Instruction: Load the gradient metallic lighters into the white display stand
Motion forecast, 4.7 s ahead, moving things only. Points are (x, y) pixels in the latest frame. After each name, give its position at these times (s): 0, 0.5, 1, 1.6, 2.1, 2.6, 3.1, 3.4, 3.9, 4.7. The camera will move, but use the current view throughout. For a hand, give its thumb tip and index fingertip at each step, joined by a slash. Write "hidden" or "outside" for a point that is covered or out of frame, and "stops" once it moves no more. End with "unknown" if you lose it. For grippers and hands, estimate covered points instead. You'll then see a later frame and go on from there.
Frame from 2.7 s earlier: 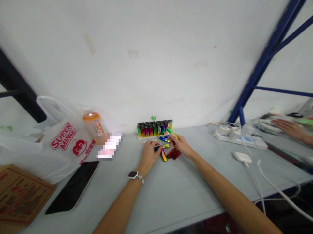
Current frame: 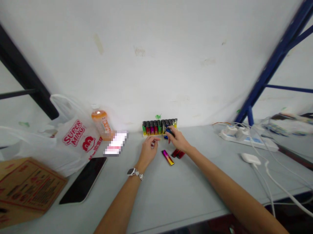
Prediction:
blue-gold gradient lighter: (170, 131) (180, 138) (183, 137) (182, 124) (177, 123) stops
magenta-gold gradient lighter: (168, 157) (168, 157) (169, 157) (170, 148) (170, 148) (170, 146) (171, 143) (179, 140) (182, 141) (182, 133)
left hand: (156, 141)/(160, 141) (163, 146)/(167, 147) (176, 166)/(170, 148) (176, 157)/(172, 144) (175, 156)/(172, 144) (175, 154)/(171, 139) (175, 154)/(169, 133) (171, 149)/(166, 135) (172, 151)/(170, 142) (177, 153)/(179, 151)
right hand: (166, 134)/(165, 133) (180, 130)/(179, 140) (183, 129)/(179, 139) (181, 123)/(180, 120) (176, 122)/(175, 120) (177, 125)/(176, 119) (167, 140)/(167, 142) (176, 133)/(176, 141) (175, 137)/(177, 145) (177, 133)/(175, 132)

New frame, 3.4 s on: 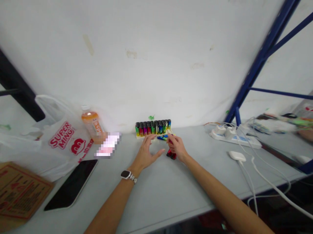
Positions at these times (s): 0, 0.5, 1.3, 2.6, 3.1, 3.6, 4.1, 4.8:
magenta-gold gradient lighter: (170, 140) (173, 141) (174, 134) (169, 127) stops
red-gold gradient lighter: (169, 154) (169, 154) (171, 150) (166, 148) (165, 148) (163, 145) (167, 140) (175, 141)
left hand: (163, 150)/(158, 136) (164, 151)/(162, 143) (169, 154)/(172, 151) (163, 150)/(164, 148) (163, 150)/(164, 149) (160, 146)/(163, 145) (161, 143)/(159, 136) (161, 146)/(162, 148)
right hand: (167, 134)/(168, 142) (167, 137)/(169, 145) (169, 134)/(167, 133) (167, 125)/(165, 124) (167, 123)/(165, 123) (165, 134)/(163, 130) (168, 131)/(166, 145) (174, 133)/(173, 142)

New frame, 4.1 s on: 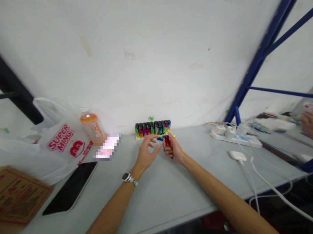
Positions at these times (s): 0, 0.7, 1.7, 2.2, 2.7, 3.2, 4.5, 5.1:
red-gold gradient lighter: (167, 141) (175, 142) (176, 131) (169, 125) (169, 126) (169, 126) (169, 126) hidden
blue-gold gradient lighter: (160, 138) (160, 138) (165, 138) (165, 140) (165, 143) (160, 142) (175, 140) (174, 128)
left hand: (160, 145)/(158, 137) (161, 147)/(162, 149) (162, 145)/(165, 142) (162, 145)/(163, 140) (162, 147)/(164, 145) (160, 144)/(157, 138) (165, 152)/(165, 153) (168, 155)/(168, 158)
right hand: (167, 132)/(165, 146) (174, 134)/(172, 143) (173, 128)/(173, 129) (169, 125)/(167, 124) (170, 130)/(170, 121) (159, 136)/(160, 149) (173, 132)/(172, 141) (174, 122)/(169, 126)

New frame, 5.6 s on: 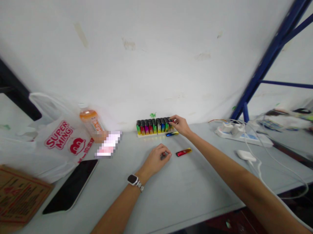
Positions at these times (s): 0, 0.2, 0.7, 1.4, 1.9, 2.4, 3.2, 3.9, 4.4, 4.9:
red-gold gradient lighter: (183, 152) (183, 152) (183, 152) (170, 145) (174, 141) (178, 139) (175, 127) (172, 125) stops
left hand: (170, 155)/(171, 157) (170, 155)/(171, 157) (173, 154)/(173, 152) (167, 146)/(167, 144) (163, 144)/(163, 143) (168, 148)/(166, 152) (169, 151)/(168, 155) stops
right hand: (170, 123)/(170, 120) (170, 123)/(169, 121) (171, 123)/(169, 122) (166, 145)/(170, 146) (174, 129)/(172, 140) (178, 131)/(176, 141) (171, 127)/(171, 126) (171, 124)/(171, 124) (172, 131)/(170, 122) (173, 143)/(171, 135)

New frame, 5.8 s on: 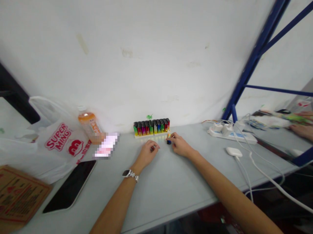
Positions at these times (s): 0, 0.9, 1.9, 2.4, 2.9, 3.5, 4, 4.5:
blue-gold gradient lighter: (169, 139) (172, 140) (168, 140) (172, 128) (169, 124) (167, 124) hidden hidden
left hand: (158, 147)/(159, 149) (161, 148)/(161, 151) (161, 148)/(161, 152) (161, 149)/(161, 153) (161, 149)/(161, 153) (161, 149)/(161, 152) (158, 133)/(153, 121) (152, 134)/(148, 122)
right hand: (174, 146)/(165, 141) (168, 139)/(170, 145) (166, 136)/(164, 138) (172, 128)/(171, 126) (169, 124)/(166, 122) (167, 126)/(165, 121) (162, 124)/(165, 117) (153, 127)/(158, 119)

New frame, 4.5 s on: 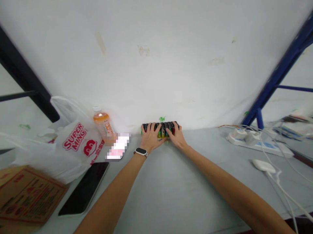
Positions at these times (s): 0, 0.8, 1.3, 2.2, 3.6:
white display stand of lighters: (151, 131) (143, 132) stops
white display stand of lighters: (169, 130) (163, 130) (163, 131) (164, 130) (174, 136)
left hand: (167, 138)/(162, 125) (157, 140)/(154, 126) (161, 139)/(157, 124) (161, 141)/(160, 136) (179, 141)/(177, 129)
right hand: (167, 130)/(172, 122) (156, 135)/(155, 126) (166, 134)/(167, 121) (174, 140)/(173, 134) (181, 150)/(178, 148)

